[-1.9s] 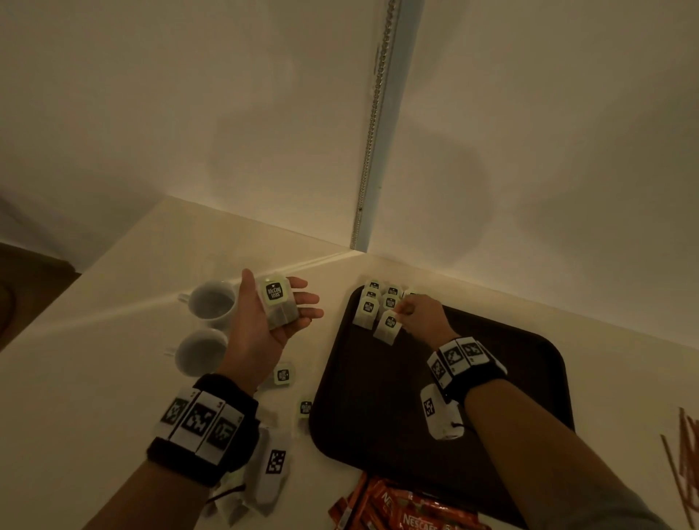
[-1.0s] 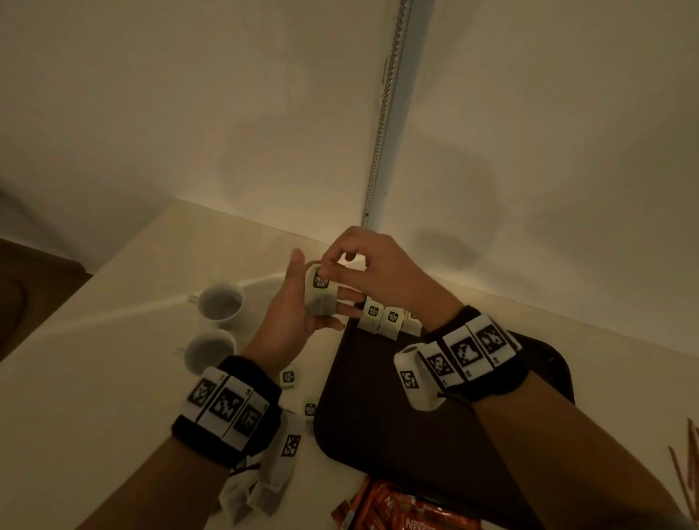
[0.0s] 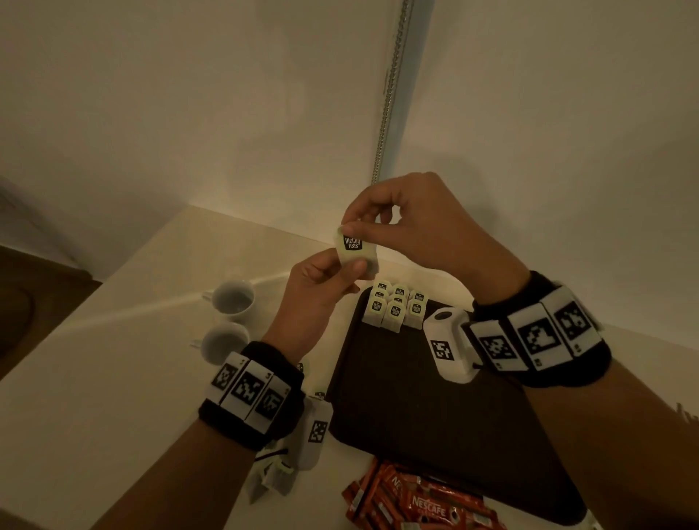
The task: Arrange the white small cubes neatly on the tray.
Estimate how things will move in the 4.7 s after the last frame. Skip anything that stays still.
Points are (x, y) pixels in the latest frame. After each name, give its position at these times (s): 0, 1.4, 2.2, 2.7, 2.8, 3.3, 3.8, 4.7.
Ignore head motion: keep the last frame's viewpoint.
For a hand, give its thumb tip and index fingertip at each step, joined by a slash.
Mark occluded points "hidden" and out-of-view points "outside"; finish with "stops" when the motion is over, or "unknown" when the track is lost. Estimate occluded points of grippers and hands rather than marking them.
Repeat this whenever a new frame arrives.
white tea bag with green tag: (356, 250) hidden (409, 325) stops
white tea bag with green tag: hidden (315, 413) (315, 413) (315, 413) (315, 413) (315, 413) (315, 413) (311, 343)
white tea bag with green tag: hidden (257, 380) (257, 380) (257, 380) (260, 378) (234, 372) (255, 378) (265, 364)
left hand: (362, 261)/(373, 253) (213, 461)/(228, 459) (247, 383)/(234, 382) (253, 384)/(241, 388) (257, 381)/(246, 387) (248, 377)/(255, 344) (275, 392)/(286, 385) (306, 374)/(301, 364)
right hand: (340, 227)/(340, 224) (367, 313)/(369, 309) (292, 385)/(302, 378) (313, 410)/(318, 403) (309, 409)/(310, 404) (297, 425)/(293, 410) (282, 386)/(271, 363) (300, 373)/(304, 341)

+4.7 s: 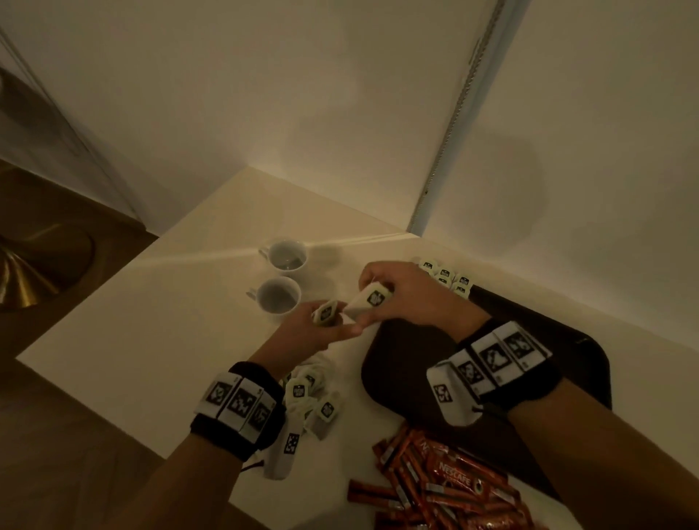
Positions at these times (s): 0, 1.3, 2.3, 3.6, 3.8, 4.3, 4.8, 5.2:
white tea bag with green tag: (368, 302) (446, 264) (431, 293) (421, 293) stops
white tea bag with green tag: hidden hidden (359, 295) (386, 274) (401, 249) (430, 234) (435, 239) (442, 313)
white tea bag with green tag: (325, 314) (407, 277) (352, 286) (368, 266) (371, 263) (394, 259) (391, 262) (353, 282)
left hand: (364, 328)/(358, 319) (451, 275)/(456, 273) (348, 253)/(383, 271) (359, 230)/(413, 260) (406, 249)/(415, 250) (436, 250)/(439, 252) (428, 256)/(433, 250) (338, 239)/(383, 256)
right hand: (357, 326)/(364, 298) (416, 241)/(430, 235) (440, 285)/(433, 277) (377, 263)/(380, 248) (398, 235)/(400, 231) (412, 212)/(415, 206) (420, 215)/(418, 207) (446, 301)/(444, 297)

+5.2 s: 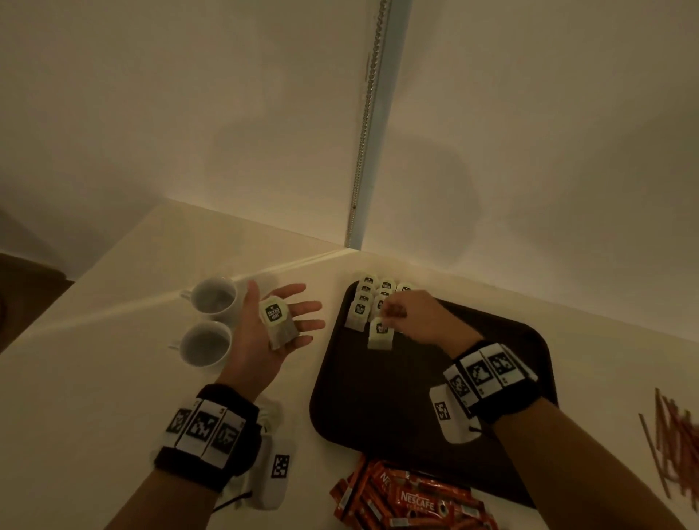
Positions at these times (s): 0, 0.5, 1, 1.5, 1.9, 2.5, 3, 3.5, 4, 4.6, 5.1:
white tea bag with green tag: (277, 321) (276, 323) (300, 317) (318, 270) (324, 273) (342, 273) (386, 294) (400, 338) (398, 327) stops
left hand: (252, 279)/(307, 288) (254, 284)/(307, 297) (269, 269)/(332, 285) (338, 288)/(347, 270) (344, 284)/(355, 271) (356, 291)/(362, 272) (346, 335)/(339, 307) (199, 433)/(211, 420) (182, 456)/(195, 445) (165, 492)/(179, 482) (136, 525)/(154, 510)
right hand: (383, 321)/(382, 316) (383, 312)/(384, 311) (320, 282)/(321, 278) (302, 244)/(303, 247) (301, 242)/(304, 244) (334, 250)/(334, 250) (382, 278)/(381, 278) (407, 327)/(407, 323) (404, 315)/(407, 312) (249, 441)/(256, 402) (234, 460)/(241, 428)

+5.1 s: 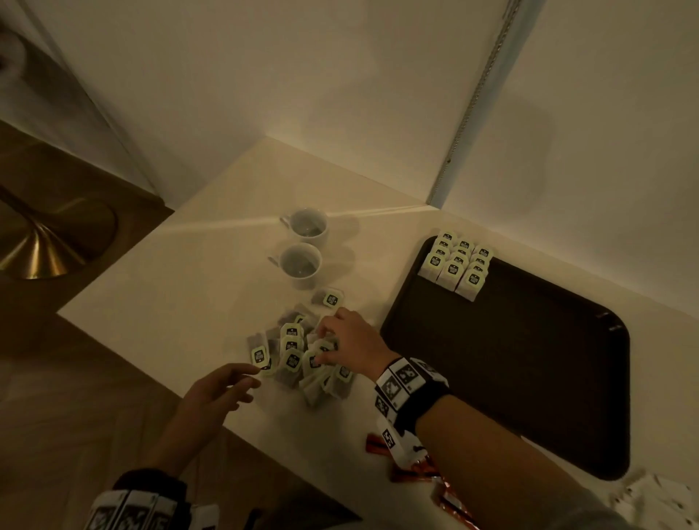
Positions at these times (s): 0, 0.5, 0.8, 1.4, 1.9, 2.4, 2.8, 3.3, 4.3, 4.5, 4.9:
white tea bag with green tag: hidden (324, 343) (362, 327) (408, 296) (450, 276) (479, 260) (488, 237) (499, 200) (433, 289) (432, 282) (428, 275)
white tea bag with green tag: hidden hidden hidden (367, 313) (424, 287) (438, 260) (441, 242) (452, 230) (381, 229) stops
left hand: (243, 382)/(257, 374) (294, 377)/(296, 372) (350, 377)/(332, 356) (382, 289)/(400, 290) (440, 250)/(465, 267) (459, 235)/(476, 245) (475, 253)/(481, 240) (490, 233)/(496, 223) (379, 197)/(404, 203) (361, 187)/(400, 203) (359, 190)/(399, 208)
right hand: (315, 359)/(321, 337) (332, 331)/(335, 325) (372, 315)/(374, 309) (428, 278)/(419, 270) (441, 283)/(447, 256) (469, 259)/(485, 229) (487, 223)/(480, 207) (491, 178)/(491, 166) (443, 282)/(439, 277) (439, 272)/(439, 270) (436, 264)/(438, 261)

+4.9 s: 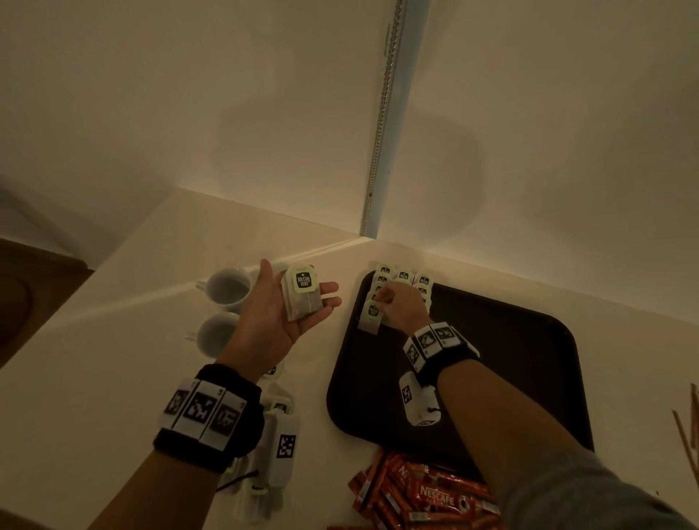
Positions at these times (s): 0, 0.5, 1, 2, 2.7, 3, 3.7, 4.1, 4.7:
white tea bag with green tag: (304, 291) (336, 289) (348, 254) (374, 271) (393, 329) (392, 323) stops
white tea bag with green tag: (296, 297) (326, 301) (326, 287) (313, 297) (289, 291) (299, 292) (339, 268) (352, 258) (367, 269)
left hand: (264, 257)/(316, 264) (317, 256)/(354, 262) (356, 278)/(357, 269) (321, 271)/(329, 265) (268, 266)/(298, 269) (259, 260)/(301, 263) (361, 286)/(363, 266) (371, 277)/(385, 261) (379, 289)/(387, 268)
right hand: (376, 303)/(378, 299) (335, 278)/(333, 258) (334, 229)/(330, 210) (371, 246)/(364, 238) (401, 318)/(400, 313) (400, 310)/(398, 307) (331, 241)/(328, 241) (333, 225)/(332, 226) (359, 237)/(354, 239)

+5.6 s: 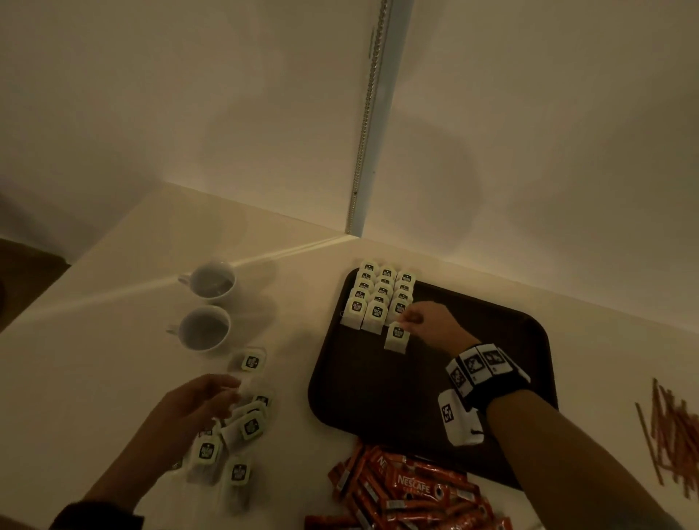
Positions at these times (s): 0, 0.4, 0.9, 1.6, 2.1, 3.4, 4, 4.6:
white tea bag with green tag: (248, 361) (248, 361) (246, 363) (244, 387) (242, 411) (342, 250) (351, 245) (361, 273)
small bunch of white tea bags: (246, 426) (246, 426) (246, 426) (243, 426) (228, 408) (319, 271) (301, 272) (276, 305)
left hand: (226, 398)/(238, 392) (200, 439)/(213, 429) (178, 471)/(193, 464) (148, 526)/(165, 512) (176, 465)/(190, 434) (359, 272)/(357, 261) (344, 267)/(339, 262) (291, 277)/(304, 285)
right hand: (402, 325)/(401, 322) (404, 312)/(404, 310) (247, 369)/(257, 346) (250, 443)/(247, 404) (245, 395)/(245, 380) (331, 212)/(345, 218) (353, 229)/(352, 213) (366, 261)/(365, 254)

